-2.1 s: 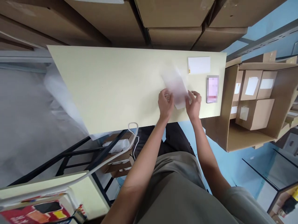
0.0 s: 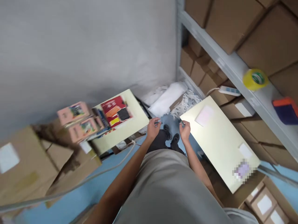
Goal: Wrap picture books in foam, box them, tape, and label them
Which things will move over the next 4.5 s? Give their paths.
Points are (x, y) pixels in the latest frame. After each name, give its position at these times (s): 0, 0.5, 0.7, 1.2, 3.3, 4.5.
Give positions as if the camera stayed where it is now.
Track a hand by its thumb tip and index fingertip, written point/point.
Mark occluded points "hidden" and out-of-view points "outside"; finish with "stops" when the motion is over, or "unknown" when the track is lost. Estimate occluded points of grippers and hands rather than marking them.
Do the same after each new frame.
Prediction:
small cardboard box: hidden hidden hidden hidden outside (167, 156)
bunch of flattened cardboard boxes: (23, 165) (23, 165) (23, 165) (17, 167) outside outside
left hand: (160, 122)/(159, 120) (72, 164)/(69, 163) (41, 188)/(32, 187) (58, 184)/(33, 177) outside (152, 144)/(149, 125)
right hand: (181, 123)/(181, 121) (110, 151)/(110, 150) (69, 169)/(70, 165) (55, 172)/(57, 170) outside (186, 181)/(186, 171)

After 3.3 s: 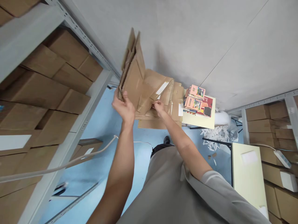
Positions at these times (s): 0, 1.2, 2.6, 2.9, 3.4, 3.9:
small cardboard box: (156, 93) (254, 163) (274, 196) (282, 200) (278, 199) (277, 200)
bunch of flattened cardboard boxes: (132, 68) (201, 114) hidden hidden hidden hidden
left hand: (125, 93)/(121, 85) (252, 149)/(247, 136) (270, 174)/(268, 172) (274, 177)/(272, 176) (274, 190)/(273, 187) (278, 195)/(281, 185)
right hand: (153, 101)/(156, 103) (264, 188)/(259, 183) (277, 217)/outside outside (279, 211)/(277, 209) (277, 206)/(274, 208)

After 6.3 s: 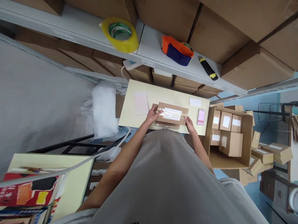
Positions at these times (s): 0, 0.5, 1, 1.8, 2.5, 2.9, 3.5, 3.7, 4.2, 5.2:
small cardboard box: (170, 115) (164, 115) (169, 117) (163, 120) stops
orange and blue tape dispenser: (177, 50) (177, 50) (177, 50) (173, 49) (170, 93) (168, 109) (167, 121) (169, 122) (181, 116) (176, 114)
left hand: (164, 110)/(160, 107) (154, 109)/(151, 106) (161, 111)/(157, 104) (174, 66)/(178, 65) (164, 106)/(162, 103) (162, 119)/(162, 118) (159, 116)/(157, 115) (162, 117)/(159, 117) (148, 108)/(146, 110) (155, 110)/(153, 111)
right hand: (185, 117)/(182, 114) (178, 116)/(175, 113) unknown

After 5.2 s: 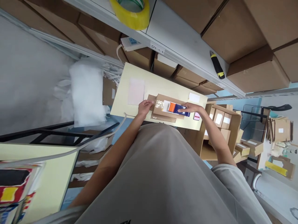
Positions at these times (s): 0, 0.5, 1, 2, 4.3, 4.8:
small cardboard box: (166, 108) (166, 108) (169, 110) (167, 109) (163, 99) (164, 100)
orange and blue tape dispenser: (178, 109) (182, 111) (211, 118) (190, 114) stops
left hand: (154, 102)/(151, 103) (160, 104)/(157, 104) (159, 104)/(156, 104) (155, 103)/(153, 103) (147, 97)/(142, 94) (164, 110)/(165, 109)
right hand: (177, 113)/(181, 113) (178, 115)/(183, 115) (208, 122)/(210, 123) (188, 117)/(189, 117) (184, 110)/(181, 110) (173, 105)/(171, 103)

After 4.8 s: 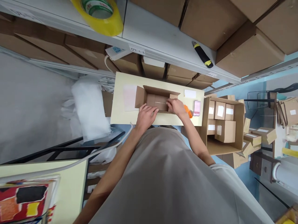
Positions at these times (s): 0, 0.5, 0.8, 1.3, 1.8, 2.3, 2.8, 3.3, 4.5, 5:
foam-wrapped picture book: (130, 97) (130, 97) (130, 97) (132, 97) (122, 96) (160, 93) (167, 106) (162, 102) (161, 101) hidden
left hand: (157, 110)/(160, 109) (156, 114)/(156, 107) (154, 112)/(147, 101) (134, 98)/(122, 101) (122, 100)/(116, 97) (149, 96)/(148, 92) (155, 106)/(161, 103) (157, 99)/(153, 95) (150, 108)/(147, 95) (148, 104)/(150, 99)
right hand: (167, 103)/(166, 102) (181, 108)/(179, 104) (180, 110)/(180, 107) (172, 115)/(174, 113) (173, 110)/(174, 109) (173, 105)/(173, 100) (172, 110)/(170, 101) (175, 102)/(173, 101) (171, 108)/(174, 107) (174, 105)/(173, 103)

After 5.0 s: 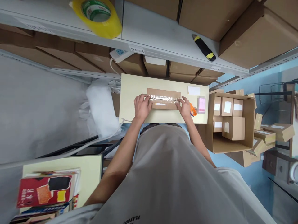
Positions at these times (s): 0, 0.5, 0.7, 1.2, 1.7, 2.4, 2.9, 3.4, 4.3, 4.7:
small cardboard box: (163, 100) (163, 98) (160, 102) (161, 102) (161, 101) (149, 102) stops
orange and blue tape dispenser: (193, 110) (193, 110) (193, 110) (189, 107) (192, 102) (162, 102) (151, 119) (156, 112) (163, 99) (165, 96)
left hand: (151, 102)/(153, 97) (148, 97)/(148, 96) (145, 101)/(145, 100) (149, 101)/(149, 98) (156, 100)/(156, 99) (155, 110)/(155, 106) (135, 115)/(140, 111) (138, 115)/(139, 109) (131, 96)/(131, 100) (136, 98)/(138, 104)
right hand: (177, 103)/(176, 100) (178, 99)/(177, 99) (175, 102)/(174, 102) (189, 111)/(192, 110) (189, 105)/(189, 105) (155, 110)/(156, 106) (149, 127)/(155, 124) unknown

